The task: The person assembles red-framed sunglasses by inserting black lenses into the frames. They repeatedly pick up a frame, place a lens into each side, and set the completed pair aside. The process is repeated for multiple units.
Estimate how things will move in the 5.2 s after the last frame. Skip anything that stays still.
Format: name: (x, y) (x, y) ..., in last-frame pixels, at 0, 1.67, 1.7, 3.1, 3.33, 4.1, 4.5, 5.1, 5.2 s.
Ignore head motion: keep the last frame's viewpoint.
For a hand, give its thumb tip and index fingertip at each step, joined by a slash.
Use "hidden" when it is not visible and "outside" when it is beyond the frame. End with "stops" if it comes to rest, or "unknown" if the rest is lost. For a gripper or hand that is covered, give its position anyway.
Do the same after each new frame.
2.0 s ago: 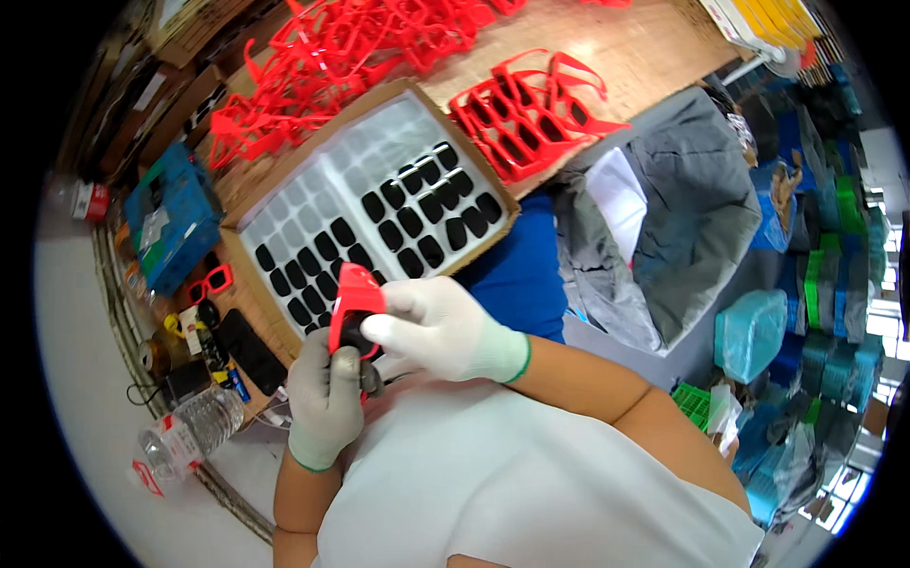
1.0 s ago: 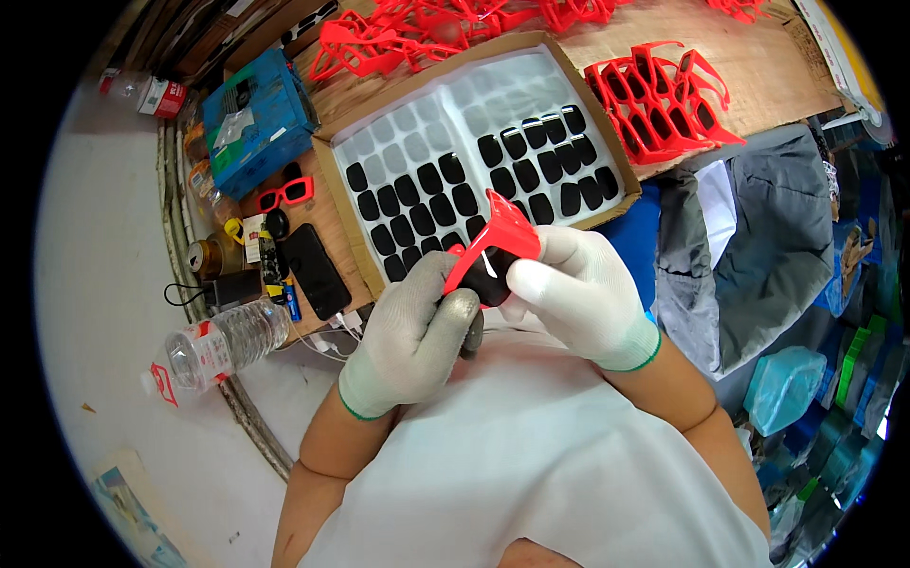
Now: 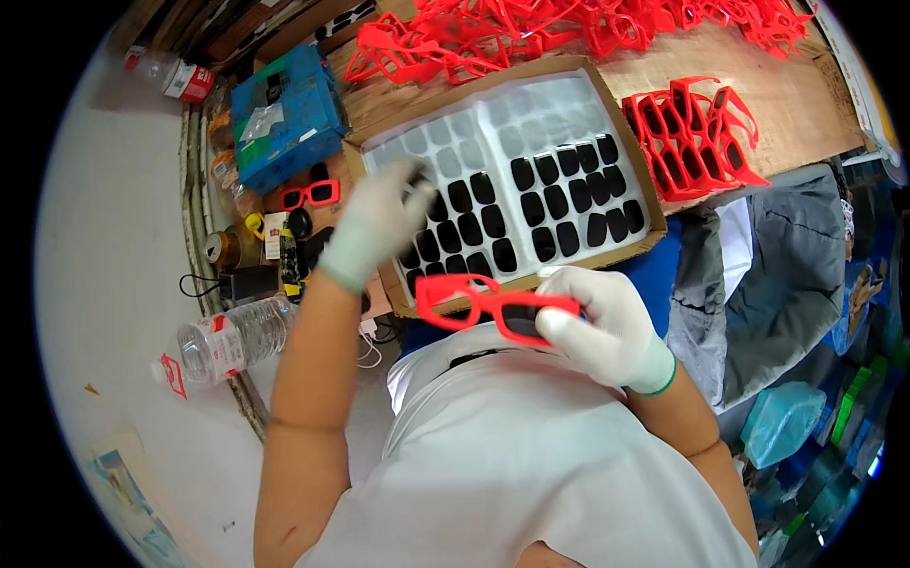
red sunglasses frame: (498, 305) (509, 286) (509, 286) (503, 292) (460, 288) (470, 276) (487, 278) (496, 260) (495, 260)
black lens: (525, 322) (541, 349) (541, 350) (536, 358) hidden hidden hidden hidden hidden
black lens: hidden (510, 295) (509, 296) (509, 306) (454, 305) (468, 277) (487, 286) (505, 281) (505, 282)
left hand: (425, 212)/(421, 196) (494, 297)/(502, 277) (494, 296)/(502, 277) (491, 301)/(503, 292) (451, 305)/(465, 298) (453, 288)/(463, 273) (471, 291)/(480, 285) (496, 298)/(491, 280) (497, 302)/(493, 283)
right hand: (550, 332)/(538, 309) (531, 313)/(519, 322) (531, 312)/(519, 322) (526, 326)/(514, 336) (495, 334)/(494, 345) (482, 315)/(497, 322) (509, 306)/(504, 324) (522, 295)/(529, 308) (522, 300)/(524, 309)

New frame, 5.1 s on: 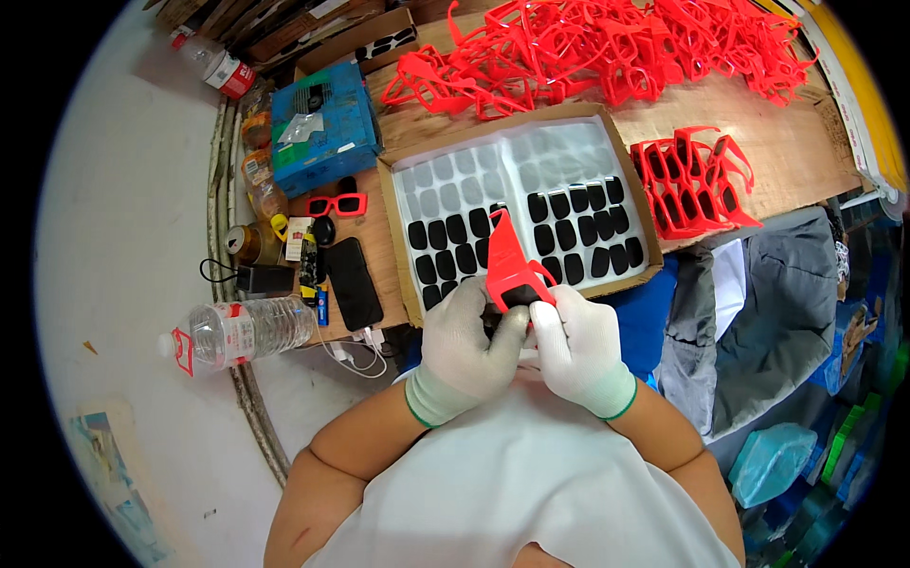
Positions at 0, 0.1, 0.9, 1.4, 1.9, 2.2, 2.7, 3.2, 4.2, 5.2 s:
red sunglasses frame: (515, 275) (515, 275) (758, 151) (729, 170) stops
red sunglasses frame: hidden hidden (421, 85) (419, 106) (442, 211) (489, 230) (477, 251) (534, 269) (530, 288) (535, 294)
black lens: (520, 295) (520, 296) (754, 148) hidden hidden hidden hidden hidden hidden hidden
black lens: (537, 207) (537, 207) (537, 207) (537, 207) (537, 207) (537, 207) (533, 230) (538, 283) (534, 314) (535, 311)
left hand: (512, 310)/(508, 294) (512, 313)/(510, 296) (391, 80)/(403, 82) (437, 127)/(445, 134) (441, 241)/(444, 217) (473, 259)/(483, 251) (467, 288)/(475, 285) (514, 301)/(526, 294) (522, 328)/(517, 316) (520, 330)/(518, 326)
right hand: (536, 307)/(539, 321) (535, 312)/(536, 321) (752, 169)/(756, 153) (729, 184)/(742, 170) (733, 189)/(740, 179) (580, 214)/(578, 193) (536, 240)/(536, 226) (556, 285)/(557, 266) (546, 311)/(536, 311) (554, 321)/(538, 309)

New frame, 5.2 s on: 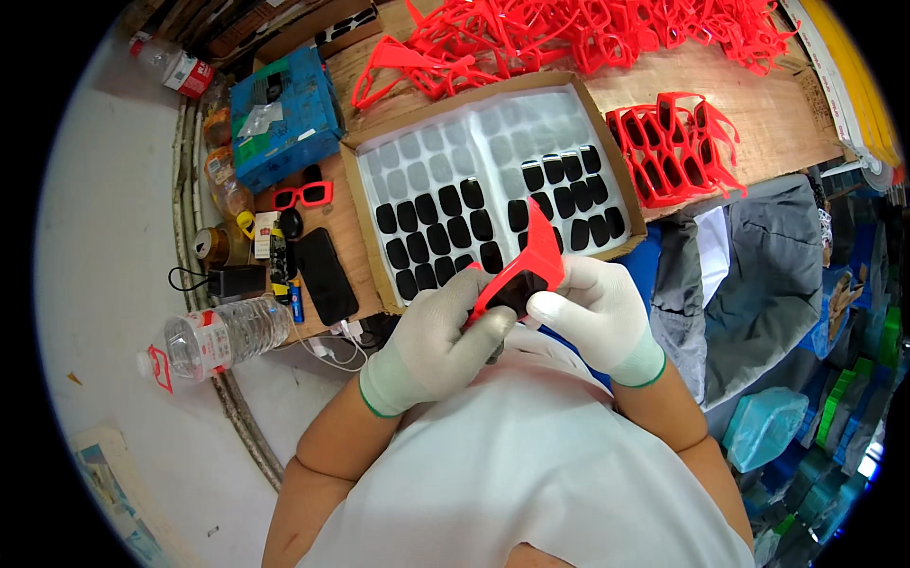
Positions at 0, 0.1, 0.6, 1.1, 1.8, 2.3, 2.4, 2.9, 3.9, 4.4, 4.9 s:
red sunglasses frame: (515, 274) (518, 272) (513, 262) (546, 249) (550, 253) (524, 270) (520, 269) (515, 268) (510, 268) (512, 277) (478, 272)
black lens: (516, 293) (518, 292) (517, 289) (582, 277) (566, 305) (545, 334) (543, 332) (543, 331) (537, 330) (538, 343) hidden
black lens: (472, 193) (472, 193) (472, 193) (467, 188) (505, 250) (518, 273) (517, 275) (520, 282) (512, 279) (518, 294) (489, 298)
left hand: (501, 314)/(499, 309) (507, 315)/(500, 304) (508, 311)/(497, 294) (473, 193)/(461, 178) (511, 251)/(495, 239) (499, 269)/(510, 252) (498, 271)/(513, 256) (509, 281)/(515, 264) (499, 274)/(504, 267) (502, 299)/(515, 289) (470, 312)/(485, 293)
right hand: (537, 302)/(519, 290) (535, 300)/(522, 295) (524, 296)/(536, 288) (601, 283)/(575, 284) (571, 307)/(551, 230) (535, 299)/(517, 295) (536, 299)/(517, 302) (540, 298)/(515, 296) (532, 300)/(512, 300) (533, 314)/(513, 321) (509, 320)/(510, 335)

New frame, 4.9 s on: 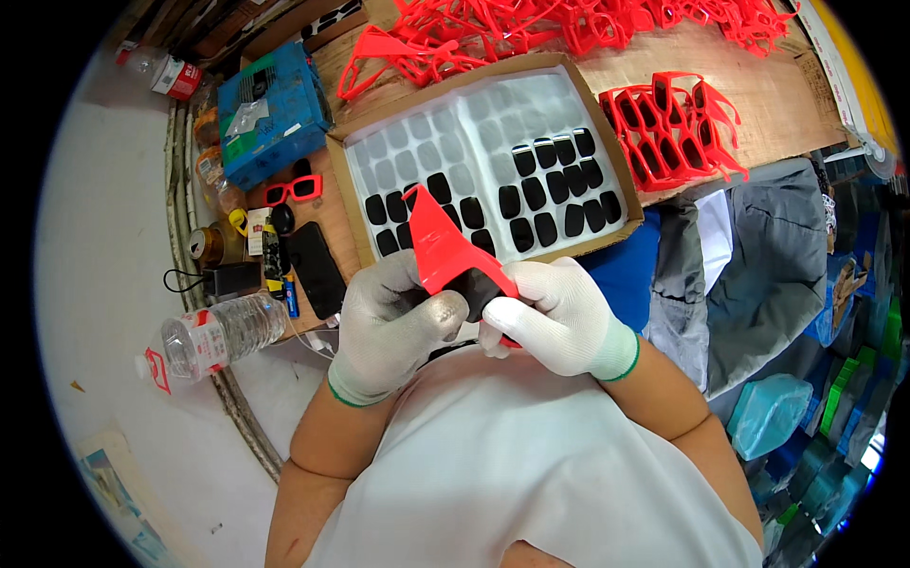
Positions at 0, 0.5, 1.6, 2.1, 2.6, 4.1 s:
red sunglasses frame: (459, 264) (465, 263) (463, 280) (456, 272) (467, 256) (715, 127)
red sunglasses frame: (380, 55) (380, 55) (380, 55) (380, 55) (380, 55) (347, 43)
black lens: hidden hidden (501, 333) (495, 305) (505, 290) hidden
black lens: (471, 291) (476, 288) (460, 269) (429, 240) (437, 231) hidden
left hand: (451, 306)/(467, 286) (460, 300)/(470, 279) (431, 257)/(453, 269) (393, 224)/(421, 249) (445, 245)/(445, 234) (323, 62)/(326, 54)
right hand: (492, 313)/(495, 328) (490, 312)/(492, 318) (486, 308)/(466, 299) (503, 305)/(487, 315) (504, 280)/(502, 301) (708, 145)/(715, 138)

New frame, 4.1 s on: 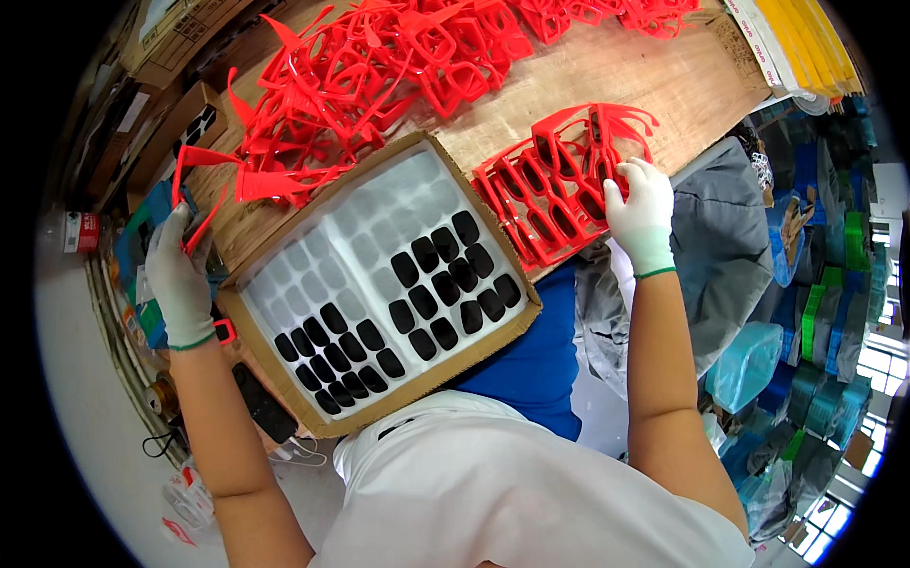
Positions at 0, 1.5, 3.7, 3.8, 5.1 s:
red sunglasses frame: (202, 187) (320, 409) (379, 407) (378, 408) (386, 414)
black lens: (404, 268) (383, 396) (403, 381) (402, 381) (411, 387)
left hand: (186, 222)/(186, 208) (312, 431)/(317, 391) (388, 444)/(385, 429) (387, 445)/(384, 430) (393, 455)/(381, 450)
right hand: (613, 180)/(622, 168) (362, 441)/(371, 436) (400, 424)/(385, 417) (400, 425)/(384, 418) (405, 442)/(412, 439)

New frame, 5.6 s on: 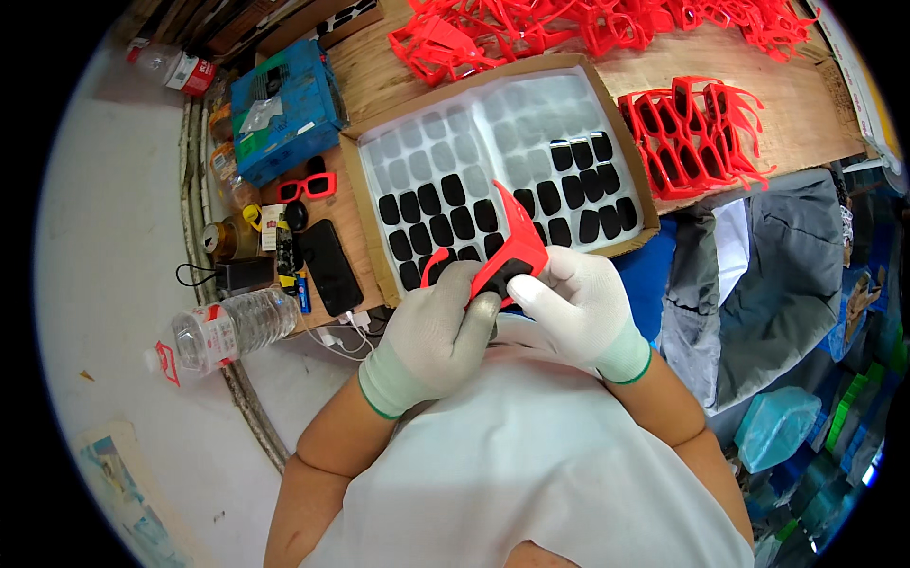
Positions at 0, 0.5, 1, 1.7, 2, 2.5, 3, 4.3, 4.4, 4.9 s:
red sunglasses frame: (500, 258) (519, 240) (542, 234) (544, 238) (528, 265) (529, 257) (525, 256) (509, 267) stops
black lens: (503, 280) (525, 266) (580, 268) (558, 313) (549, 333) (551, 323) hidden (538, 335) (539, 336) (535, 344)
black lens: (454, 189) (454, 189) (445, 186) (519, 263) (523, 271) (531, 272) (530, 284) (517, 285) (518, 284) (520, 298)
left hand: (489, 299)/(486, 281) (512, 282)/(509, 250) (466, 189)/(445, 171) (513, 242)/(498, 231) (498, 263)/(511, 253) (520, 260)/(522, 256) (518, 276)/(526, 266) (500, 282)/(506, 271) (502, 277)/(506, 268) (502, 292)/(510, 284)
right hand: (515, 286)/(512, 287) (528, 272)/(526, 269) (602, 273)/(595, 270) (553, 288)/(545, 230) (538, 291)/(520, 286) (549, 297)/(527, 292) (552, 304)/(529, 300) (535, 300)/(509, 272) (536, 303)/(511, 280) (534, 318)/(512, 309)

